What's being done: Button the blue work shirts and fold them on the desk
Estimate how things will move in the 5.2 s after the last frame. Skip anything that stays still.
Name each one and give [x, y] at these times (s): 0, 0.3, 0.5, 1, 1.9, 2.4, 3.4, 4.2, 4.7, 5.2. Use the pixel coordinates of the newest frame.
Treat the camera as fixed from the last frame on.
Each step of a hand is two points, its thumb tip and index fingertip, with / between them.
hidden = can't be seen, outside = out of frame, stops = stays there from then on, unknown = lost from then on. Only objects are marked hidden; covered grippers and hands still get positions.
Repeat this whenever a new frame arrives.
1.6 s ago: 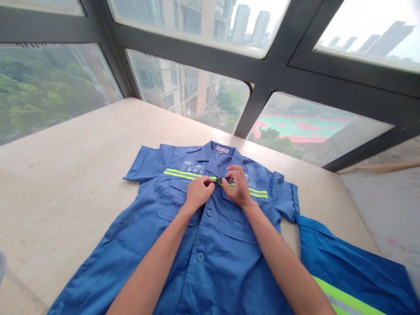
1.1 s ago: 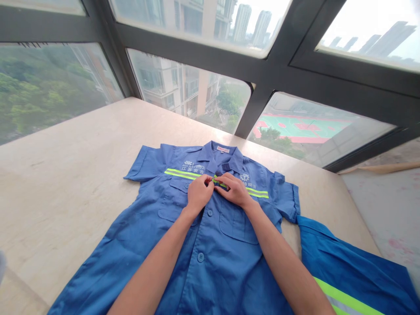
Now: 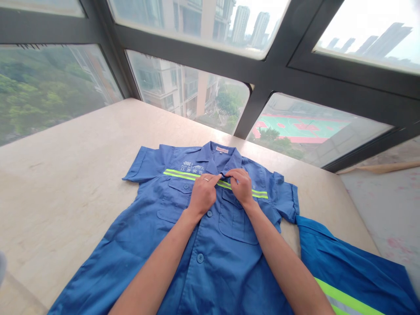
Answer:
left hand: [213, 185]/[223, 174] [215, 184]/[223, 177] [216, 185]/[225, 181] [217, 188]/[225, 180] [221, 188]/[224, 183] [219, 187]/[222, 182] [214, 185]/[220, 185] [210, 182]/[217, 178] [211, 184]/[214, 178] [216, 187]/[219, 176]
right hand: [233, 176]/[224, 176] [228, 179]/[220, 168] [228, 179]/[223, 176] [233, 180]/[226, 177] [235, 174]/[224, 172] [235, 172]/[229, 172] [220, 176]/[218, 174] [219, 175]/[216, 172] [224, 183]/[221, 170] [228, 173]/[227, 161]

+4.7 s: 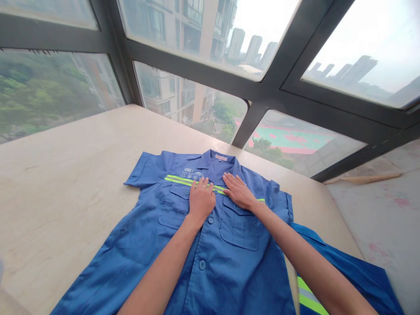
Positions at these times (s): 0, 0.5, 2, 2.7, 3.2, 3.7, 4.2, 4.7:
blue work shirt with reflective stripes: [209, 230] [209, 230] [201, 223] [207, 224] [204, 224] [206, 222] [220, 225] [214, 224]
left hand: [211, 191]/[214, 185] [216, 194]/[218, 183] [241, 189]/[235, 179] [273, 208]/[260, 186] [270, 201]/[257, 184] [266, 192]/[259, 180] [271, 192]/[267, 186] [252, 179]/[244, 175]
right hand: [223, 190]/[220, 178] [227, 180]/[226, 169] [280, 195]/[283, 195] [287, 195]/[289, 199] [293, 206]/[301, 206] [284, 197]/[288, 198] [294, 194]/[290, 188] [252, 217]/[245, 202]

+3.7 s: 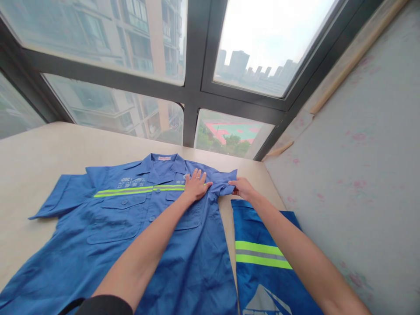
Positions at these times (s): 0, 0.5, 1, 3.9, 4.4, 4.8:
blue work shirt with reflective stripes: [150, 227] [157, 225] [156, 226] [151, 242] stops
left hand: [211, 182]/[207, 173] [215, 181]/[214, 176] [196, 174]/[191, 172] [114, 190]/[120, 183] [123, 205]/[127, 191] [107, 214]/[110, 196]
right hand: [225, 182]/[228, 182] [226, 177]/[225, 173] [194, 208]/[188, 196] [135, 199]/[131, 203] [108, 181]/[107, 172] [113, 183]/[119, 173]

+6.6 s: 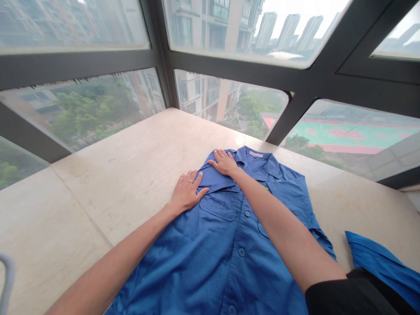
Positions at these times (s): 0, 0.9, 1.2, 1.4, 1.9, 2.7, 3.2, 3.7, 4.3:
blue work shirt with reflective stripes: [245, 232] [245, 232] [245, 232] [245, 232] [245, 232] [253, 265] [271, 275] hidden [278, 290]
left hand: [207, 189]/[202, 173] [209, 187]/[204, 174] [232, 213]/[225, 195] [264, 286]/[251, 248] outside outside outside/[180, 307] unknown
right hand: [209, 160]/[214, 151] [260, 228]/[260, 208] [258, 227]/[260, 208] [260, 236]/[261, 217] outside outside unknown

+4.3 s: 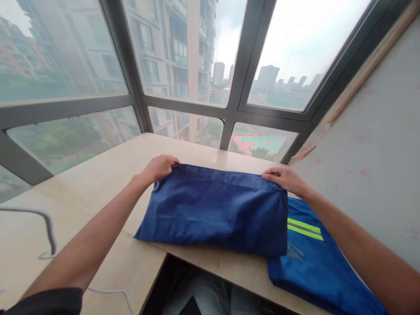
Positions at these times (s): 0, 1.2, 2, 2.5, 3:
blue work shirt with reflective stripes: [215, 207] [214, 204] [209, 198] stops
left hand: [174, 165]/[181, 166] [214, 183]/[208, 174] [191, 184]/[188, 176] [205, 201]/[202, 193] [182, 209]/[171, 200]
right hand: [261, 176]/[262, 178] [241, 174]/[239, 175] [230, 190]/[230, 182] [203, 220]/[204, 204] [229, 223]/[232, 207]

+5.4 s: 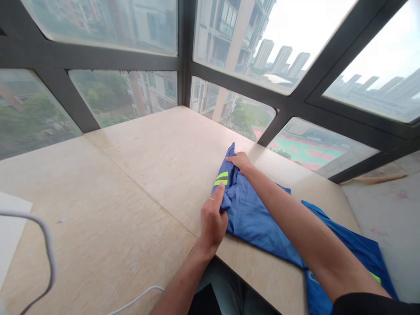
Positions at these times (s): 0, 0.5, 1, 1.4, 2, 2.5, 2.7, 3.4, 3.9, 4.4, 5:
blue work shirt with reflective stripes: [246, 206] [247, 190] [249, 202] [252, 201] [253, 202] [250, 203] [257, 205] [261, 221] [261, 223] stops
left hand: [218, 206]/[226, 184] [244, 203]/[269, 179] [261, 240]/[275, 231] [262, 237]/[281, 229] [283, 263]/[281, 237] [231, 224]/[232, 206] [224, 214]/[227, 201] [226, 222]/[221, 214] [243, 225]/[233, 223] [244, 228]/[233, 233] [241, 243]/[233, 245]
right hand: [224, 159]/[227, 160] [245, 146]/[250, 148] [266, 186]/[266, 189] [274, 186]/[269, 187] [269, 189]/[276, 180] [255, 202]/[259, 193] [256, 203]/[259, 193] [264, 218]/[266, 211] [233, 179]/[235, 170] [234, 179]/[234, 171] [254, 194]/[259, 184]

